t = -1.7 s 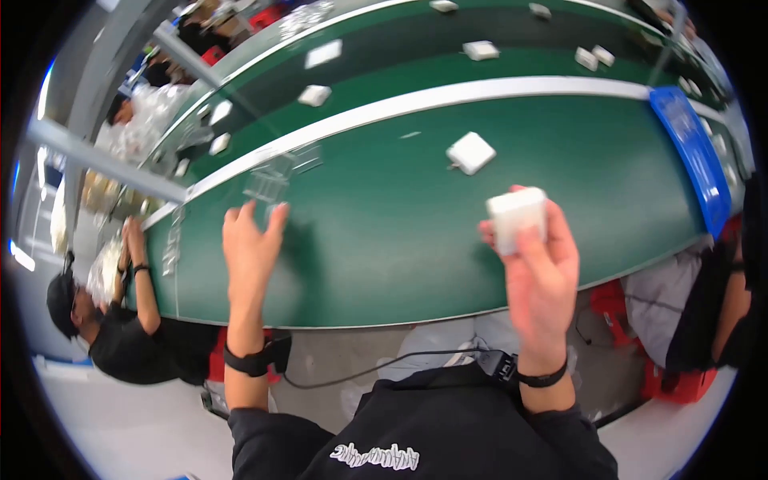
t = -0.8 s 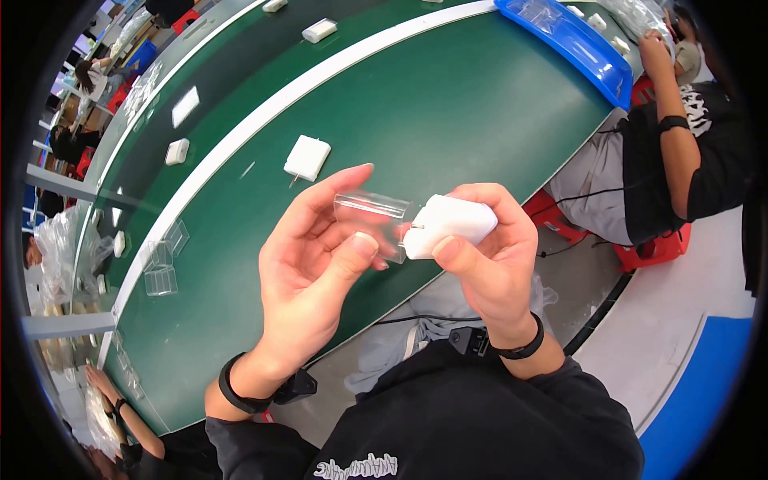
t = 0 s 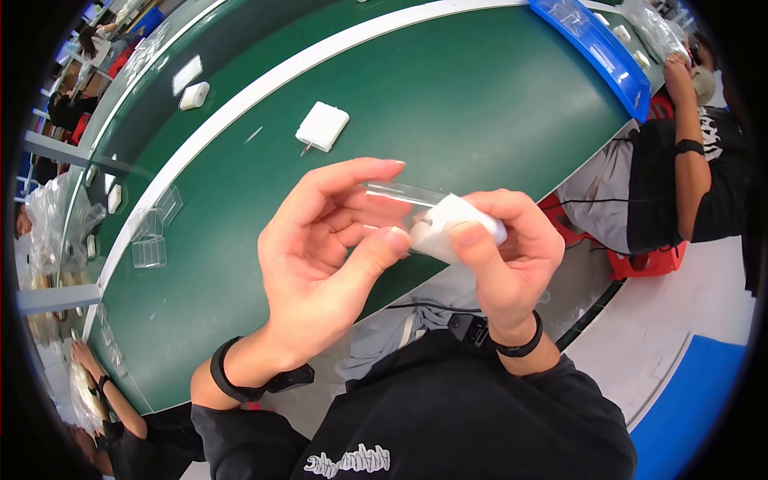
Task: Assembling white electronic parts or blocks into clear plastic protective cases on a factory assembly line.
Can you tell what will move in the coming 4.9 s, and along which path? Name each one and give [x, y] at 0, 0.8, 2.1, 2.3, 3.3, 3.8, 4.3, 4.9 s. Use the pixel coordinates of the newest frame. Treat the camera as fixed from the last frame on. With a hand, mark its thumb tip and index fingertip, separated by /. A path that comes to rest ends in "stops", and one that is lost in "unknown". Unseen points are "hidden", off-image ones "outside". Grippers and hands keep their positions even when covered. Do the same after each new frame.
white charger block: [456, 228] [457, 247] [484, 247] [472, 249] [469, 251] [454, 256] [440, 256] [457, 297]
clear plastic sleeve: [402, 214] [409, 235] [415, 248] [439, 252] [441, 252] [446, 268] [449, 262] [464, 300]
left hand: [402, 237]/[389, 168] [405, 250]/[403, 183] [420, 295]/[397, 176] [426, 305]/[400, 177] [429, 317]/[406, 193] [432, 264]/[416, 192] [445, 285]/[425, 227] [438, 318]/[442, 279]
right hand: [461, 232]/[467, 202] [461, 250]/[457, 223] [492, 313]/[516, 237] [485, 316]/[510, 225] [477, 319]/[499, 219] [467, 305]/[487, 160] [612, 278]/[530, 265] [649, 285]/[567, 329]

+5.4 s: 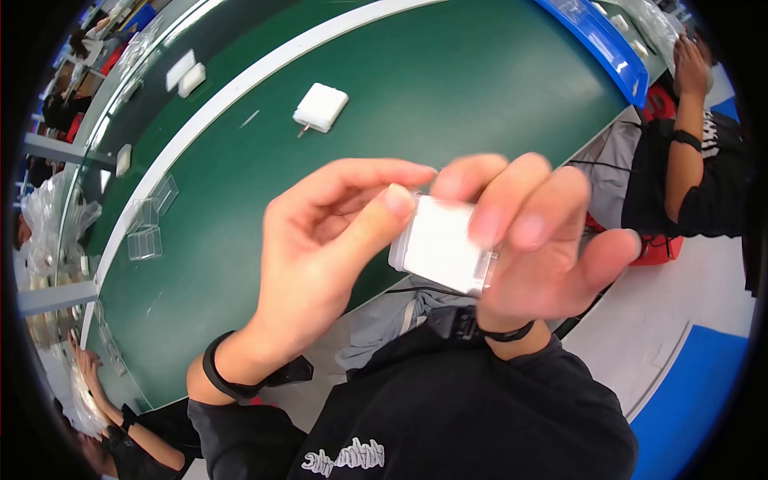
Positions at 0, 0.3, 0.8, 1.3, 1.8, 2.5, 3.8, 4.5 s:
white charger block: [439, 242] [445, 281] [478, 262] [470, 274] [479, 265] [469, 265] [480, 226] [468, 247]
clear plastic sleeve: [449, 246] [453, 285] [487, 263] [477, 275] [488, 262] [477, 264] [488, 225] [476, 247]
left hand: [408, 208]/[422, 183] [435, 229]/[457, 225] [446, 275]/[452, 224] [451, 304]/[443, 262] [441, 303]/[438, 255] [429, 283]/[421, 238] [429, 235]/[423, 228] [434, 275]/[421, 251]
right hand: [638, 246]/[540, 246] [674, 255]/[559, 332] [671, 219]/[622, 275] [649, 213]/[598, 267] [573, 145]/[568, 185] [591, 156]/[568, 201] [607, 159]/[575, 194] [618, 193]/[575, 222]

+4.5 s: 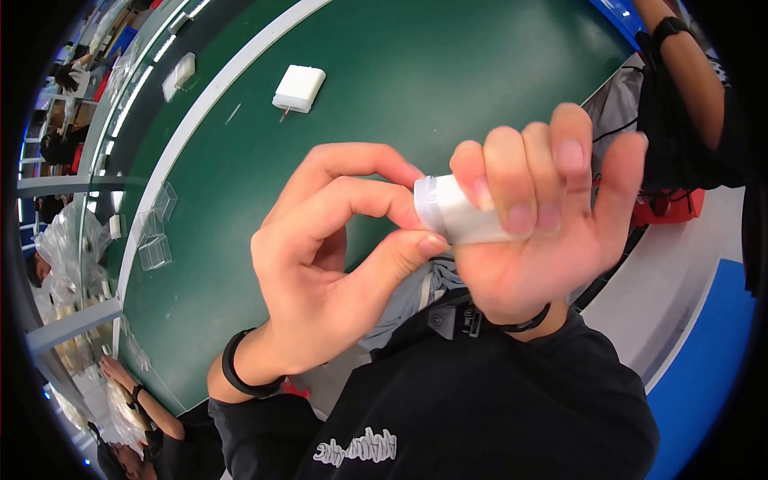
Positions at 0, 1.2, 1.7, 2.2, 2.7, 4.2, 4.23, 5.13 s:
white charger block: [462, 209] [501, 190] [493, 194] [449, 176] [493, 182] [448, 158] [448, 160] [375, 77]
clear plastic sleeve: [472, 209] [510, 189] [502, 194] [461, 173] [501, 182] [463, 153] [464, 154] [384, 72]
left hand: [431, 243]/[413, 218] [457, 241]/[439, 135] [459, 246]/[444, 138] [420, 210]/[409, 151] [414, 200]/[399, 157] [429, 257]/[338, 136] [429, 257]/[335, 143] [359, 127]/[329, 93]
right hand: [633, 135]/[585, 170] [644, 125]/[610, 142] [636, 130]/[612, 154] [611, 91]/[524, 66] [615, 98]/[595, 115] [450, 288]/[543, 151] [455, 291]/[537, 160] [448, 167]/[495, 81]

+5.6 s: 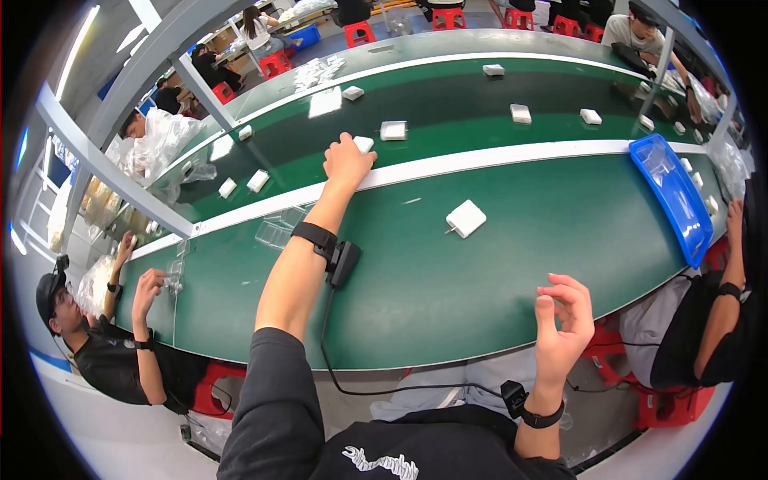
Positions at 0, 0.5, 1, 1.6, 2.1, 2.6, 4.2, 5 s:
white charger block: [361, 145] [462, 289] [491, 307] [540, 327] [496, 319] [503, 316] [494, 339] [486, 349]
clear plastic sleeve: [313, 214] [313, 214] [365, 239] [473, 290] [462, 310] [468, 311] [449, 330] [440, 336]
left hand: [365, 154]/[345, 135] [458, 324]/[458, 261] [309, 237]/[297, 212] [470, 305]/[472, 248] [456, 324]/[458, 273] [457, 329]/[454, 273] [445, 385]/[428, 340] [441, 392]/[422, 350]
right hand: [542, 294]/[549, 290] [486, 274]/[478, 260] [472, 299]/[470, 270] [525, 333]/[539, 298] [493, 340]/[518, 309] [489, 341]/[523, 312] [475, 373]/[504, 342] [468, 379]/[494, 358]

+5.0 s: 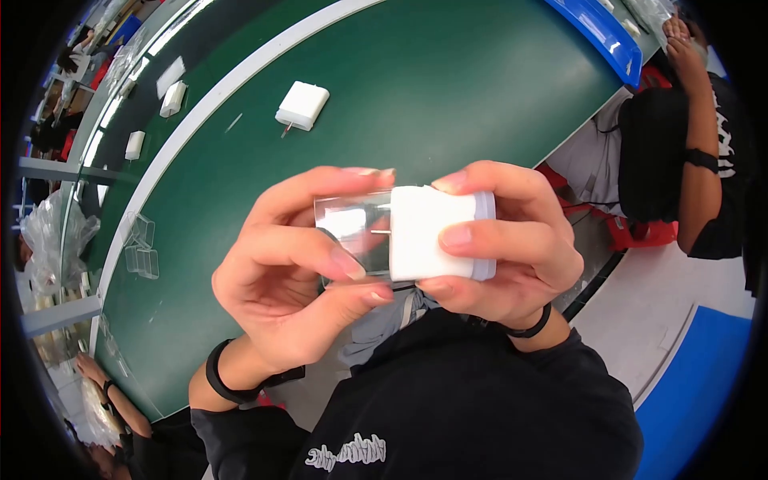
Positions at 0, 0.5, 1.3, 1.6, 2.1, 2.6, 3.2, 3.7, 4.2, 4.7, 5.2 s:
white charger block: [442, 233] [446, 262] [414, 240] [413, 226] [373, 208] [401, 224] [418, 241] [397, 248] [444, 220] [434, 261] [442, 219]
clear plastic sleeve: [356, 236] [351, 275] [393, 242] [397, 230] [388, 207] [414, 227] [427, 240] [409, 249] [455, 219] [439, 261] [453, 220]
left hand: [402, 321]/[338, 274] [400, 319]/[353, 311] [412, 295]/[383, 272] [386, 238]/[372, 155] [398, 239]/[366, 178] [391, 251]/[371, 185] [395, 261]/[398, 223] [367, 214]/[378, 185] [393, 254]/[378, 185] [415, 282]/[409, 257] [391, 236]/[377, 201]
right hand: [434, 283]/[459, 237] [449, 314]/[480, 268] [454, 276]/[472, 206] [454, 278]/[504, 121] [423, 217]/[433, 189] [634, 247]/[539, 264] [629, 210]/[543, 279] [601, 202]/[494, 236] [626, 152]/[570, 218] [627, 187]/[562, 267] [563, 132]/[539, 188]

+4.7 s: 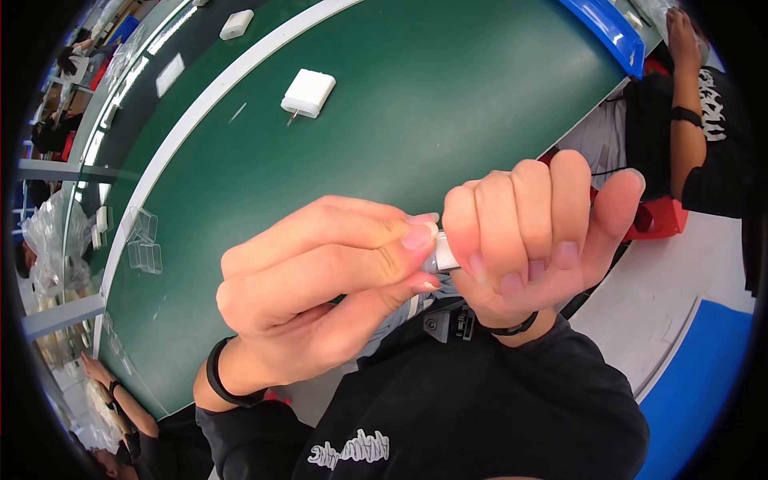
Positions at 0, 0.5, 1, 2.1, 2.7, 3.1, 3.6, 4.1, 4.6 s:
white charger block: [445, 251] [452, 208] [445, 224] [433, 202] [455, 231] [463, 223] [472, 219] [458, 235] [411, 196]
clear plastic sleeve: [450, 251] [464, 209] [455, 226] [445, 196] [465, 230] [474, 222] [482, 219] [467, 233] [424, 194]
left hand: [426, 272]/[420, 247] [401, 226]/[385, 190] [410, 239]/[404, 213] [393, 230]/[390, 206] [408, 237]/[399, 219] [424, 248]/[414, 216] [404, 233]/[412, 208] [427, 269]/[419, 188] [396, 262]/[348, 148]
right hand: [637, 177]/[575, 257] [572, 121]/[550, 176] [604, 162]/[549, 229] [549, 108]/[489, 107] [612, 152]/[562, 188] [622, 158]/[567, 196] [622, 154]/[578, 194] [619, 156]/[568, 203] [558, 288]/[526, 200]

